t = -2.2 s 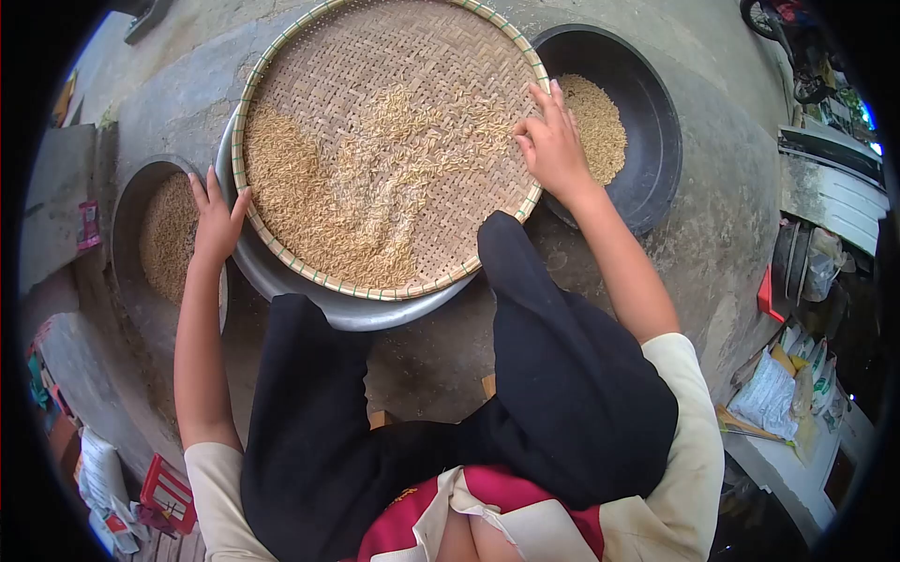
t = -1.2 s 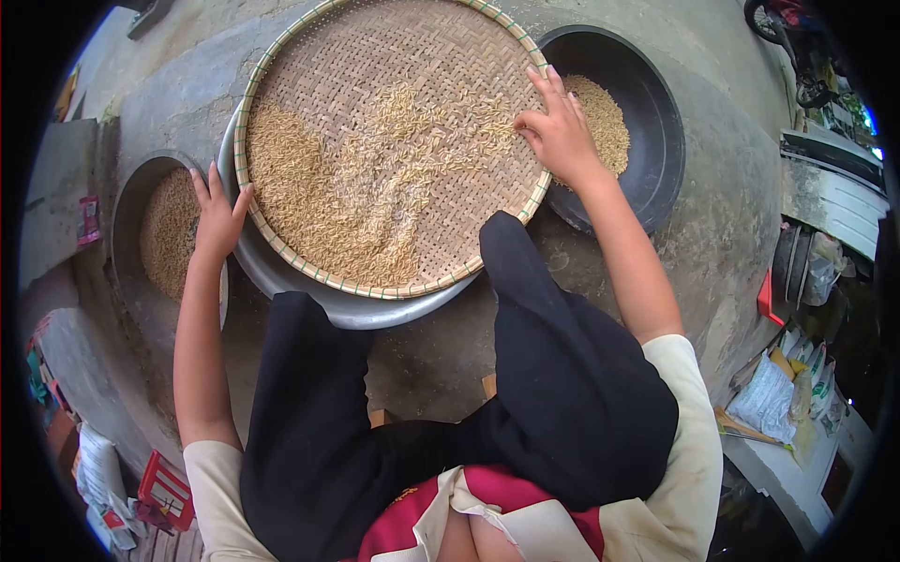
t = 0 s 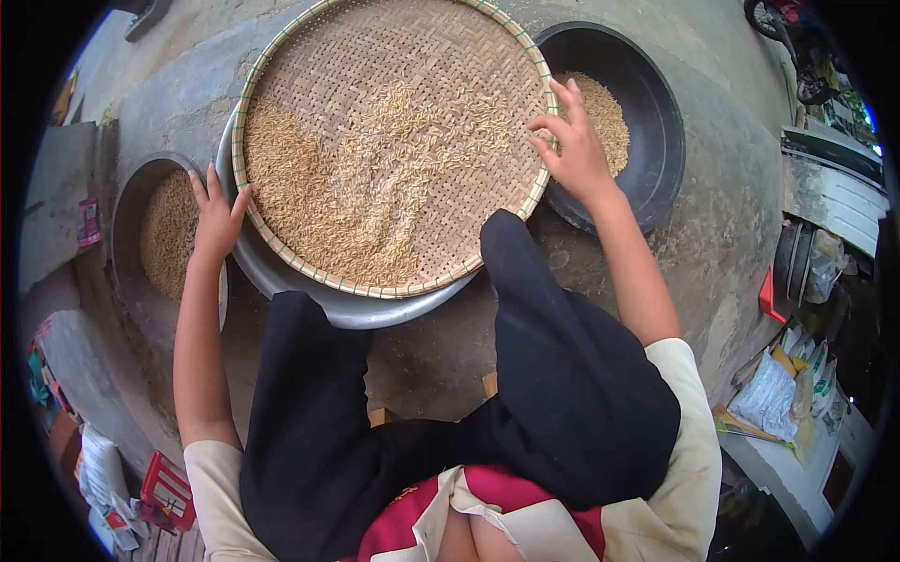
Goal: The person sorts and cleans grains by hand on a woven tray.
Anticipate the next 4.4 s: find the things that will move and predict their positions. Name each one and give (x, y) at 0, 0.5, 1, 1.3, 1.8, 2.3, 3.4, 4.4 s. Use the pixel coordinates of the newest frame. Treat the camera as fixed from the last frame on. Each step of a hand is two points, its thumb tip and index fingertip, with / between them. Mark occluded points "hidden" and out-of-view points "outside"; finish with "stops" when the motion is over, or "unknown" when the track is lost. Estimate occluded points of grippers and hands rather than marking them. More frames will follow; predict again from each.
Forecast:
right hand: (537, 136)/(540, 123) (517, 138)/(522, 132) (515, 135)/(521, 132) (513, 138)/(518, 135) (512, 136)/(516, 133) (583, 117)/(584, 113) (515, 147)/(519, 144) (535, 139)/(534, 125)

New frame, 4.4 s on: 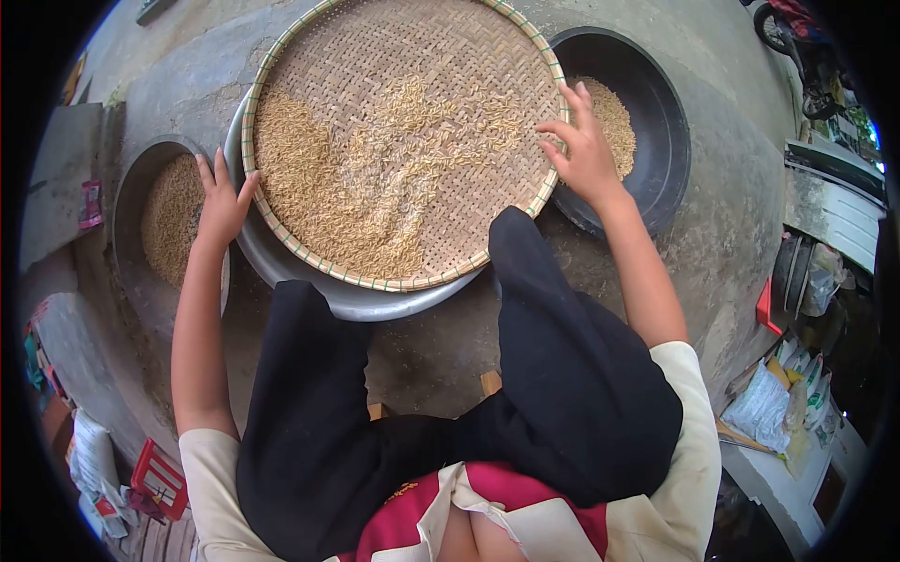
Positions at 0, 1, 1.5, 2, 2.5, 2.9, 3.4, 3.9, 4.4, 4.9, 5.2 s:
right hand: (546, 139)/(546, 125) (605, 129)/(609, 125) (591, 107)/(591, 99) (522, 135)/(525, 124) (511, 134)/(516, 122) (515, 126)/(521, 121) (540, 115)/(528, 114) (543, 110)/(521, 116) (553, 109)/(526, 115) (602, 133)/(617, 117) (537, 122)/(536, 108)

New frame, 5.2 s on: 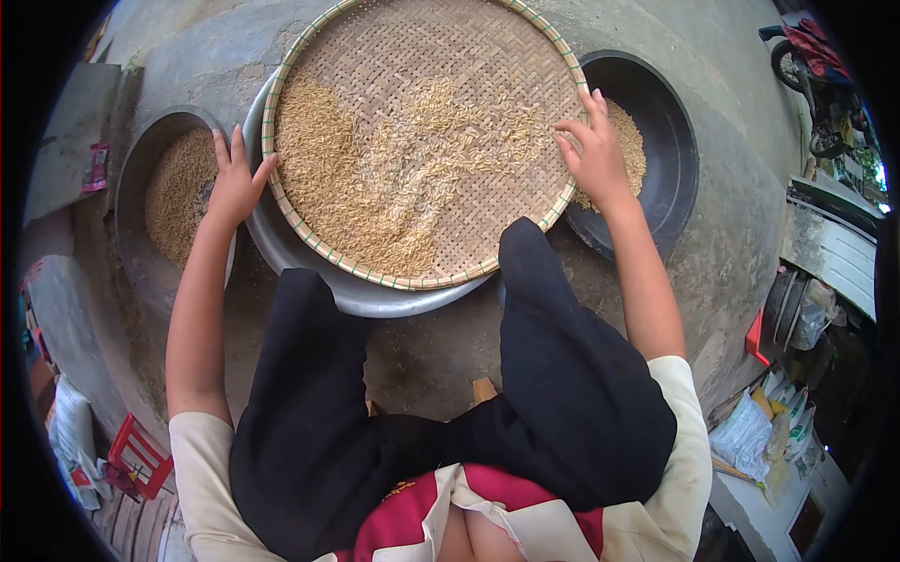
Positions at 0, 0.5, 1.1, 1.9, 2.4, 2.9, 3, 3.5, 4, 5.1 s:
right hand: (561, 138)/(561, 124) (547, 134)/(551, 130) (544, 136)/(548, 133) (609, 131)/(610, 127) (546, 130)/(548, 123) (544, 128)/(546, 125) (543, 128)/(545, 125) (546, 125)/(547, 125) (541, 124)/(542, 122) (545, 152)/(549, 147)

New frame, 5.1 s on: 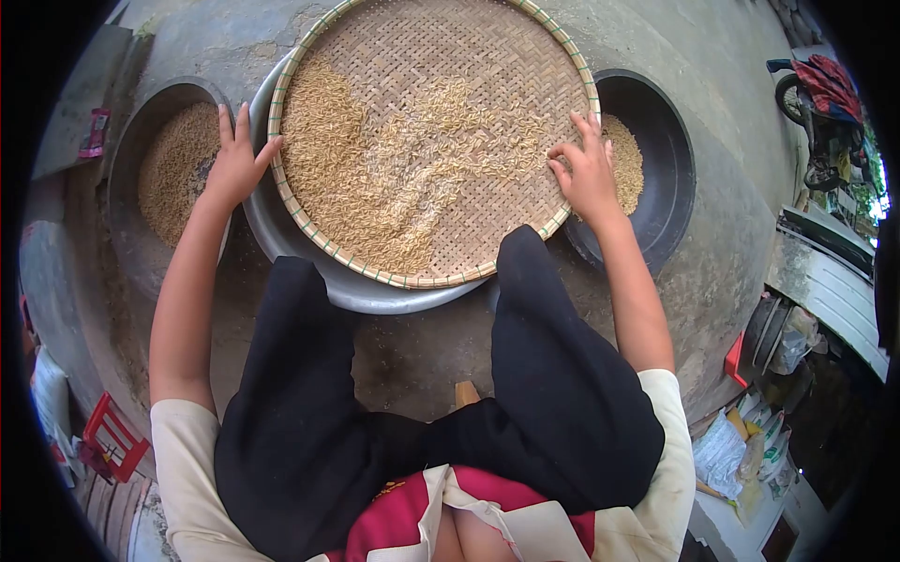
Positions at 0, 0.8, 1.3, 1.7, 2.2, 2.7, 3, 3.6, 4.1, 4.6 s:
right hand: (552, 162)/(557, 158) (568, 158)/(573, 156) (572, 167)/(577, 158) (549, 163)/(555, 160) (553, 158)/(558, 153) (551, 161)/(558, 159) (628, 158)/(636, 157) (553, 152)/(560, 149) (624, 157)/(626, 150) (542, 172)/(553, 168)

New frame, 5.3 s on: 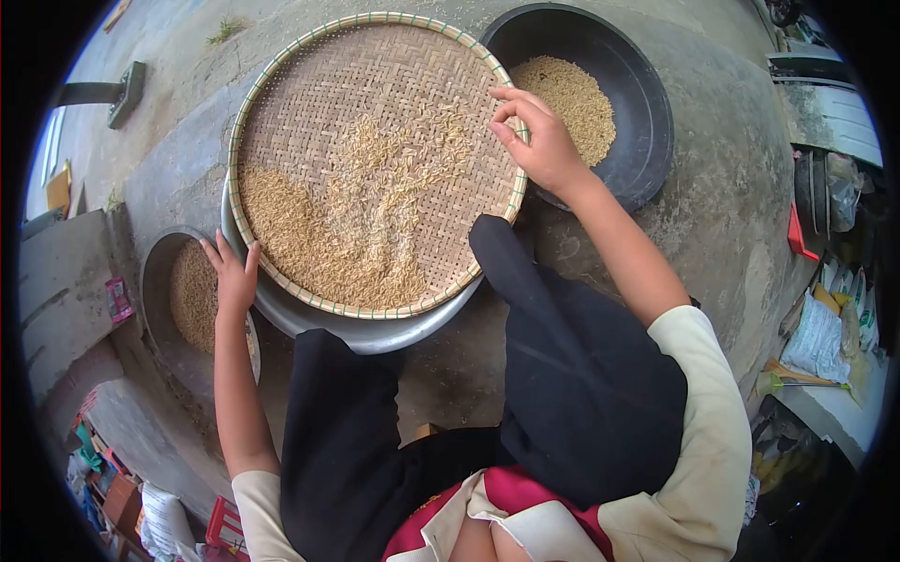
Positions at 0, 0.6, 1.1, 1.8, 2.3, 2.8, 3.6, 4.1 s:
right hand: (495, 127)/(499, 122) (499, 121)/(490, 114) (533, 109)/(527, 103) (477, 157)/(481, 143) (473, 151)/(479, 147) (487, 138)/(489, 133) (553, 104)/(554, 108) (498, 121)/(501, 107)

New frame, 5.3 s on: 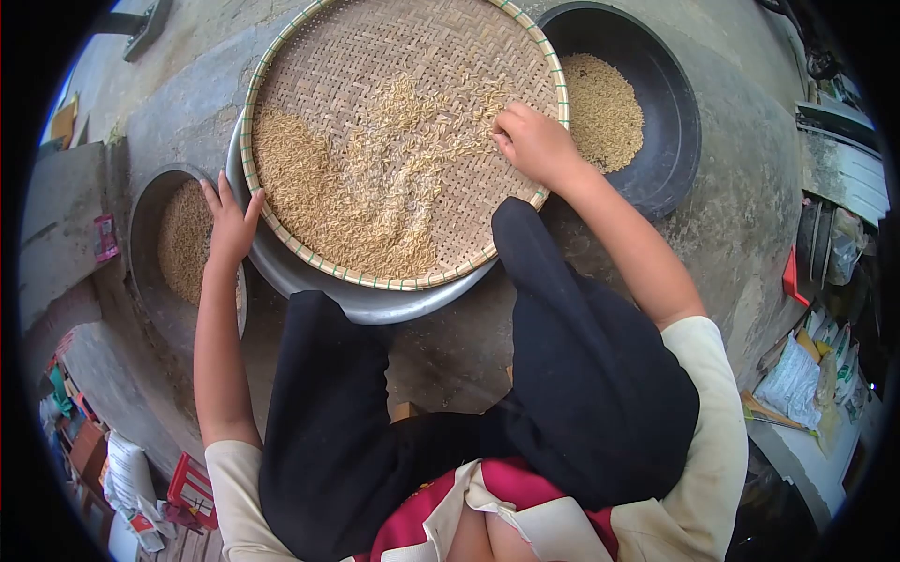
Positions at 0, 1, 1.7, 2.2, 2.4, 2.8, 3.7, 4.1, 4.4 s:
right hand: (499, 136)/(503, 133) (601, 105)/(603, 101) (497, 135)/(497, 127) (497, 137)/(500, 123) (497, 133)/(499, 125) (496, 131)/(500, 126) (607, 113)/(606, 107) (515, 116)/(510, 107) (505, 118)/(502, 114)

